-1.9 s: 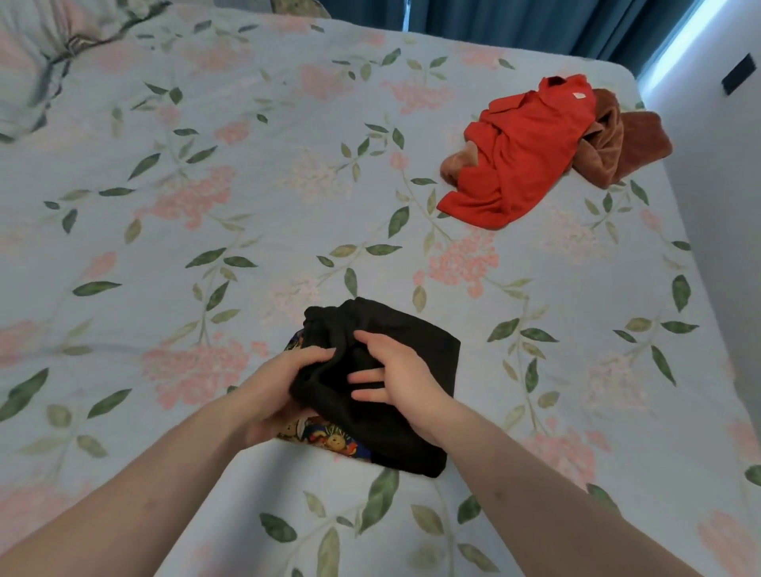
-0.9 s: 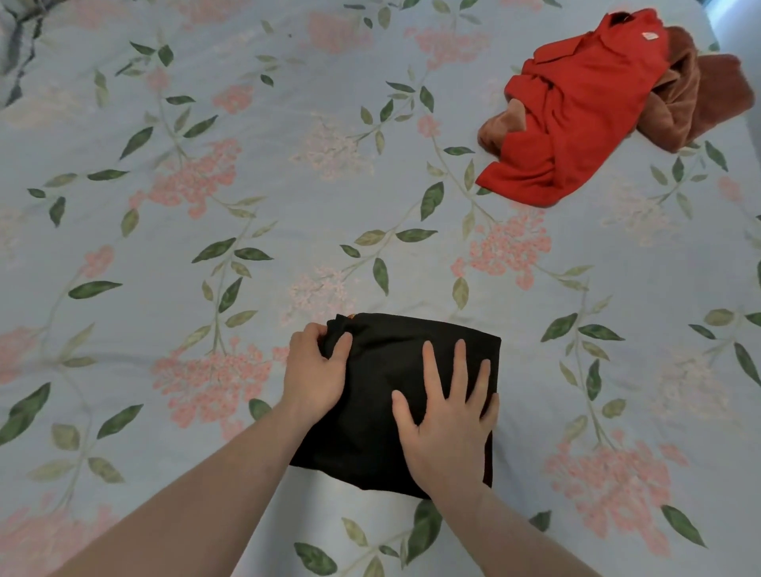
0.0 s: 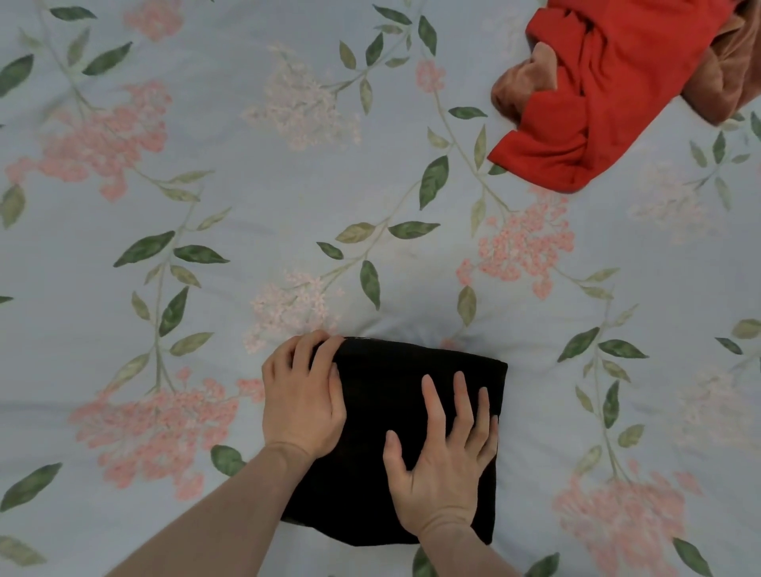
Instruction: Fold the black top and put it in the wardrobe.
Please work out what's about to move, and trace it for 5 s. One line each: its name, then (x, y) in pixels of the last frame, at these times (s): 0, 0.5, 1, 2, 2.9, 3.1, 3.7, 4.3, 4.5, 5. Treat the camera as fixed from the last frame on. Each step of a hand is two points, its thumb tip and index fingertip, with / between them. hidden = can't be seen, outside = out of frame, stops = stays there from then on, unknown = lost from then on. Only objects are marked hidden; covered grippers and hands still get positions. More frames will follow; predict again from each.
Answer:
black top with colorful print: (390, 434) (386, 469) outside hidden hidden hidden hidden hidden hidden hidden
left hand: (329, 370)/(334, 340) (342, 370)/(313, 330) (325, 560)/(288, 502) unknown
right hand: (391, 432)/(431, 376) (411, 440)/(458, 379) outside/(536, 482) unknown

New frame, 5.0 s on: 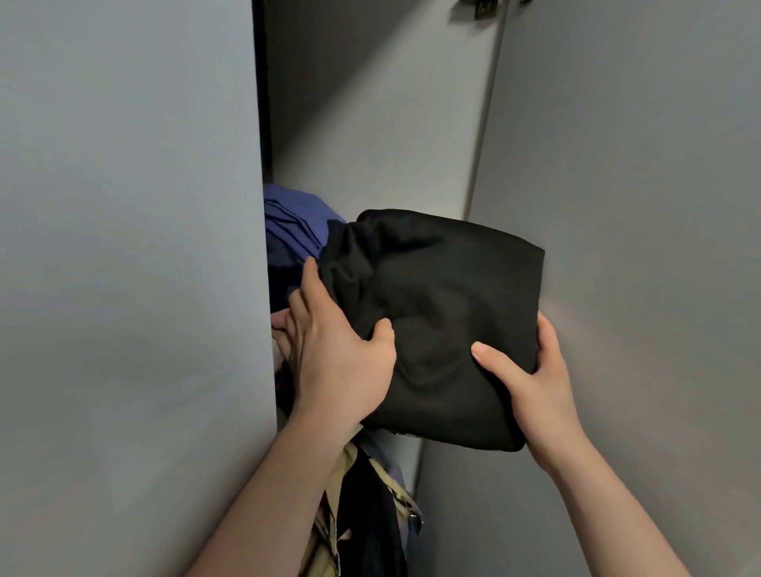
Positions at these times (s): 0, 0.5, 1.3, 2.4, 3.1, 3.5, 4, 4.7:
black top with colorful print: (434, 327) (383, 294) (295, 310) (263, 324) (280, 346) (280, 346) (280, 346) hidden
left hand: (386, 315)/(306, 252) (359, 301)/(281, 201) (334, 371)/(307, 304) (329, 342)/(281, 306) (354, 365)/(332, 322) (381, 414)/(376, 364) (452, 501)/(463, 438) outside
right hand: (478, 350)/(513, 300) (411, 309)/(416, 285) (304, 317)/(298, 316) (341, 307)/(332, 306) (361, 330)/(351, 313) (413, 372)/(404, 350) (559, 557)/(555, 496) outside

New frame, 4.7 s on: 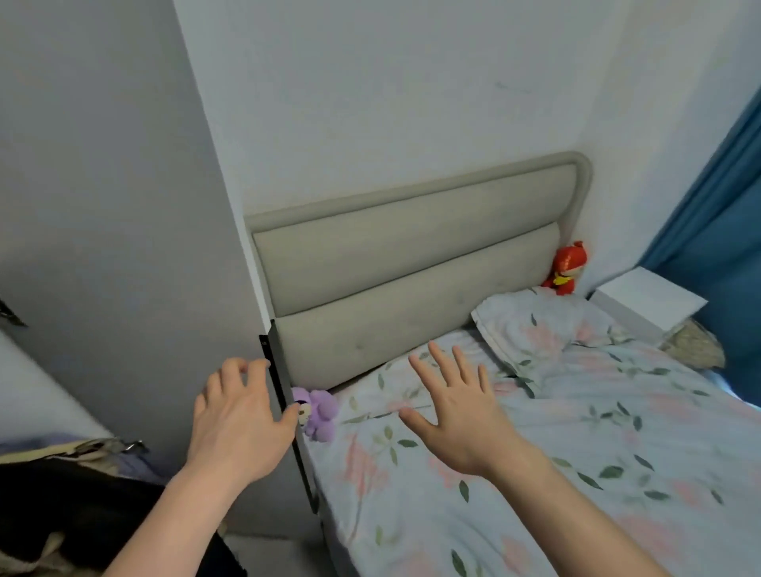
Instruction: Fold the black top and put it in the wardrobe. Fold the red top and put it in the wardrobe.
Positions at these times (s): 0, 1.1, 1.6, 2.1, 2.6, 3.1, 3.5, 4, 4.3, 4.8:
left hand: (298, 396)/(265, 359) outside unknown
right hand: (401, 403)/(413, 347) outside unknown

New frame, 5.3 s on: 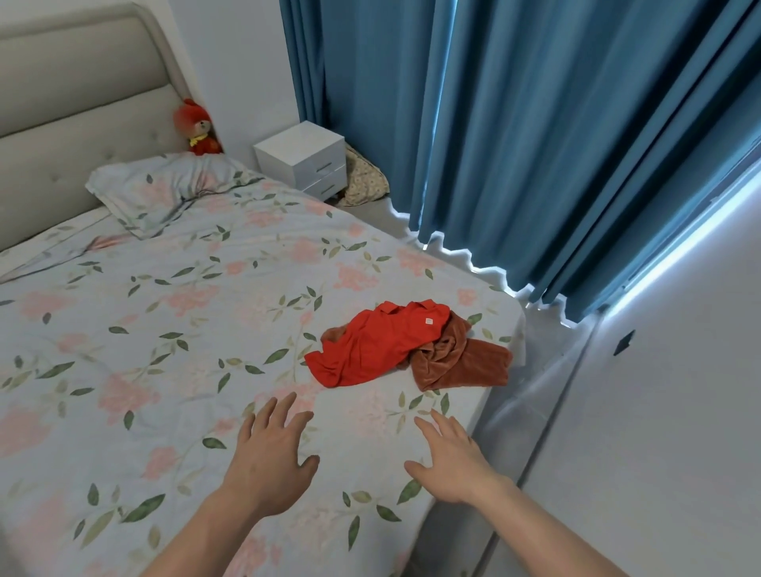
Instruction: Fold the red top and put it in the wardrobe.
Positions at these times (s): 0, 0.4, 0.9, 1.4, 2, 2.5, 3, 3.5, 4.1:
red polo shirt: (378, 341) (378, 341) (378, 341) (378, 341) (382, 336) (377, 315) (358, 446) (335, 456) (274, 494)
left hand: (319, 447)/(310, 403) (320, 456)/(312, 412) (375, 354)/(359, 330) (393, 325)/(378, 313) (378, 333)/(364, 322) (362, 343)/(346, 327) (331, 470)/(314, 398) (258, 479)/(246, 479) (162, 502)/(184, 486)
right hand: (406, 457)/(419, 412) (422, 456)/(437, 405) (456, 352)/(457, 327) (446, 312)/(447, 296) (421, 293)/(423, 295) (407, 284)/(411, 291) (366, 381)/(375, 386) (392, 408)/(385, 415) (325, 511)/(319, 491)

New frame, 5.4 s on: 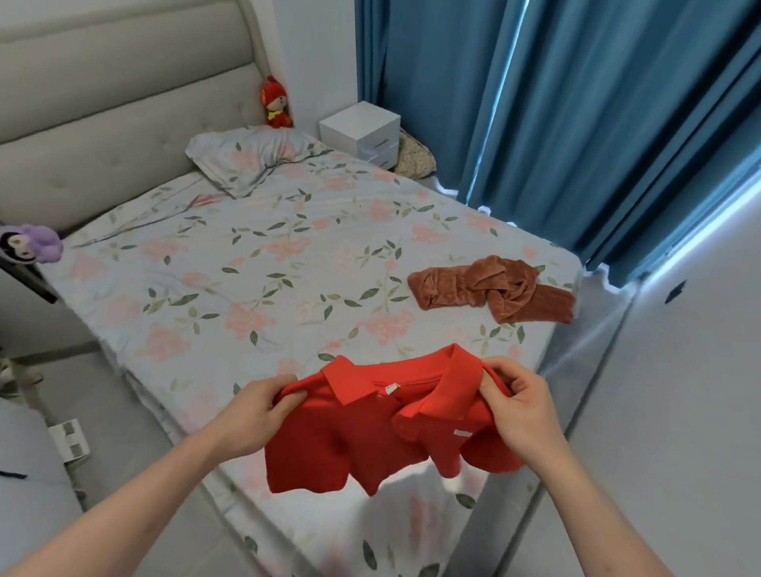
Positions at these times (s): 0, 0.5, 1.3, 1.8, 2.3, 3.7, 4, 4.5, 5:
red polo shirt: (383, 422) (173, 480) (240, 446) (323, 378) (337, 410) (332, 409) (332, 408) (332, 416) (349, 423)
left hand: (304, 390)/(290, 409) (215, 378)/(204, 383) (250, 371)/(251, 375) (328, 319)/(331, 307) (305, 371)/(299, 364) (313, 347)/(308, 350) (319, 389)/(327, 378) (322, 410)/(333, 399) (337, 434)/(329, 393)
right hand: (473, 369)/(462, 364) (424, 446)/(409, 439) (380, 416)/(373, 419) (410, 345)/(420, 343) (404, 426)/(431, 442) (320, 431)/(367, 407) (320, 434)/(367, 408) (327, 442)/(360, 408) (434, 427)/(463, 443)

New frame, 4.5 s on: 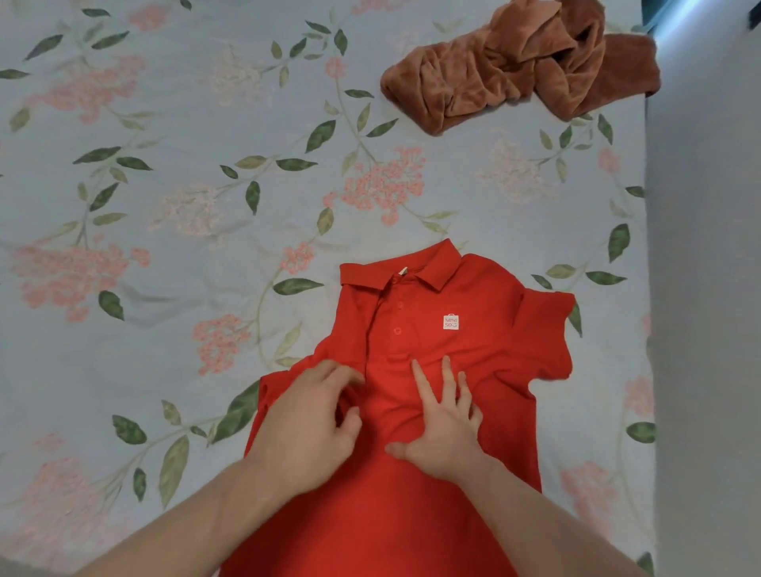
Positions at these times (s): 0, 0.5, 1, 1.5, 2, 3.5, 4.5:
red polo shirt: (398, 422) (426, 413) (426, 404) (400, 422) (396, 448) (403, 464) (401, 502)
left hand: (359, 411)/(368, 374) (391, 419)/(339, 355) (388, 423)/(341, 357) (386, 423)/(340, 356) (386, 427)/(347, 355) (366, 302)/(356, 301) (321, 416)/(338, 396)
right hand: (383, 447)/(413, 357) (561, 333)/(609, 337) (514, 327)/(528, 312) (413, 439)/(415, 408) (413, 453)/(410, 396) (448, 323)/(479, 311) (485, 417)/(473, 406)

